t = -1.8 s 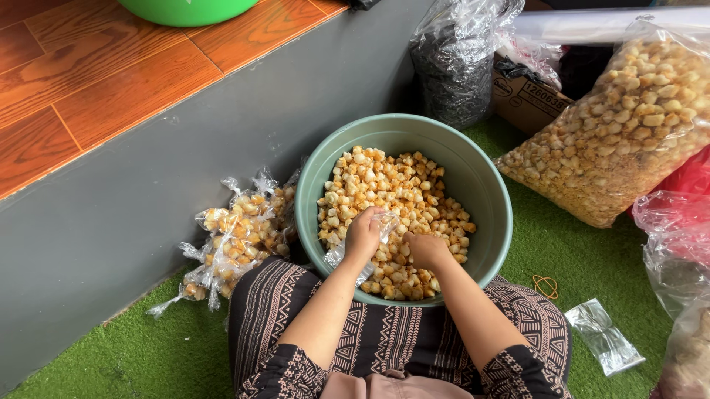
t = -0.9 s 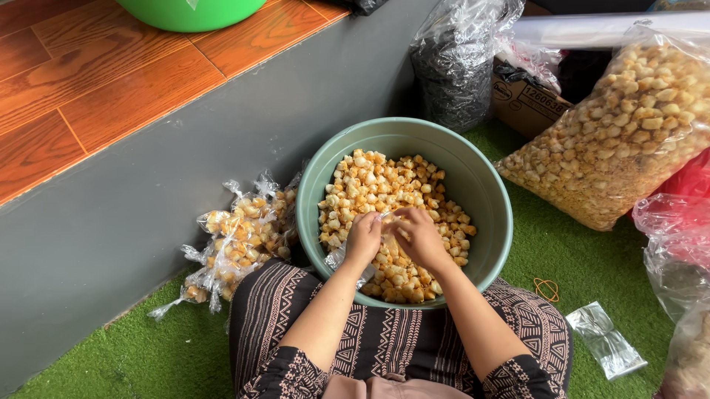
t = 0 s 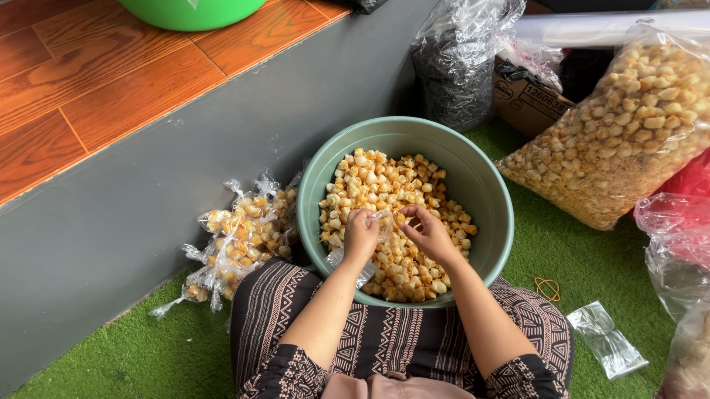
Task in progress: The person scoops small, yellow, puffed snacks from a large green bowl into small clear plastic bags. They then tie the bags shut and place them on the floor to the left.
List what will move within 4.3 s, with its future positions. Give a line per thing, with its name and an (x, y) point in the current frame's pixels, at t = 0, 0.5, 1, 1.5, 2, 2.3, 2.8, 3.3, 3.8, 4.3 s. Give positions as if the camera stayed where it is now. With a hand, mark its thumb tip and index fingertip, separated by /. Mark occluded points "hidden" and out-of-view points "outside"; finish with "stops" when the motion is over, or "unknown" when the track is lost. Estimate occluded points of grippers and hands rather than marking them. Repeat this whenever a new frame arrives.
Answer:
small clear plastic bag of snacks: (383, 224) (382, 225) (381, 226) (383, 230) (382, 230) (380, 231) (381, 232) (392, 233) (401, 235) (409, 235)
left hand: (376, 217)/(374, 214) (374, 214)/(382, 219) (376, 214)/(377, 216) (379, 217)/(381, 224) (378, 215)/(378, 222) (374, 217)/(376, 223) (376, 218)/(377, 223) (385, 220)/(389, 223) (395, 225)/(402, 221) (410, 255)/(413, 250)
right hand: (399, 226)/(400, 215) (391, 233)/(384, 226) (408, 274)/(402, 261) (391, 232)/(397, 220) (422, 270)/(429, 257) (437, 292)/(425, 280) (429, 261)/(418, 253) (406, 231)/(407, 214) (402, 238)/(400, 234) (420, 217)/(411, 218)

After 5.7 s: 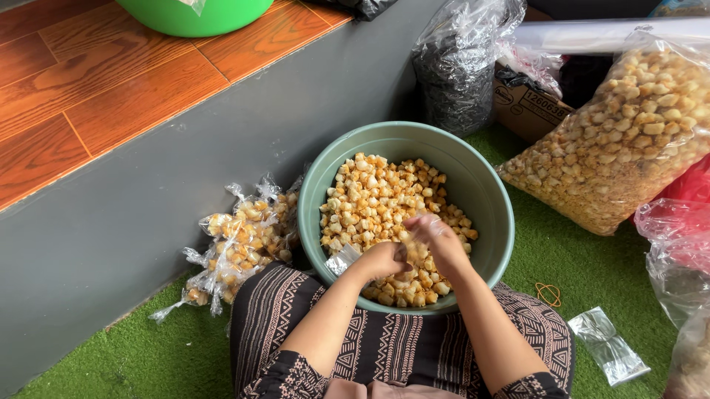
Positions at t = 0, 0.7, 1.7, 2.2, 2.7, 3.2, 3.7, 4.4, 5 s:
small clear plastic bag of snacks: (414, 244) (381, 226) (397, 243) (393, 239) (399, 235) (395, 237) (399, 243) (394, 229) (234, 202)
left hand: (412, 269)/(406, 266) (384, 219)/(397, 222) (393, 232)/(394, 226) (394, 231)/(390, 215) (396, 232)/(395, 220) (388, 233)/(388, 225) (398, 237)/(395, 239) (401, 239)/(390, 224) (273, 193)/(238, 198)
right hand: (422, 220)/(408, 222) (391, 244)/(386, 247) (397, 225)/(398, 230) (396, 228)/(386, 226) (400, 232)/(399, 230) (395, 235)/(394, 221) (394, 249)/(396, 237) (408, 221)/(395, 214) (373, 275)/(368, 271)

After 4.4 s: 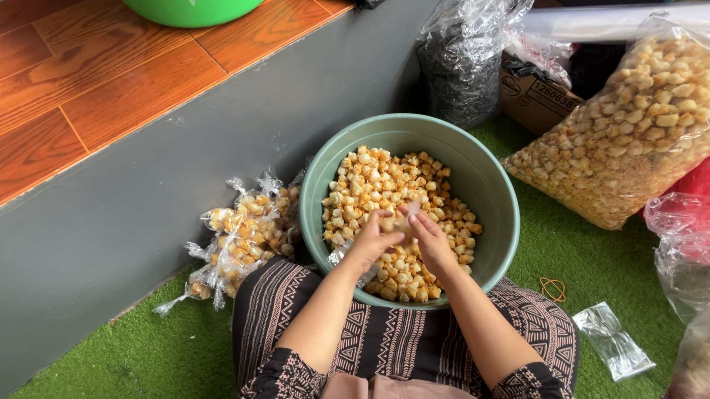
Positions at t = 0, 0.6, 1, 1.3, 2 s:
small clear plastic bag of snacks: (397, 223) (236, 195) stops
stack of empty clear plastic bags: (349, 262) (349, 262) (361, 269) stops
single empty clear plastic bag: hidden hidden (363, 268) (367, 270) (401, 200)
left hand: (405, 232)/(393, 217) (275, 186)/(241, 191) (334, 192)/(327, 179) (389, 256)/(387, 226) (362, 242)/(353, 211)
right hand: (411, 214)/(398, 207) (376, 268)/(371, 264) (377, 254)/(381, 253) (379, 247)/(379, 247) (429, 201)/(419, 206)

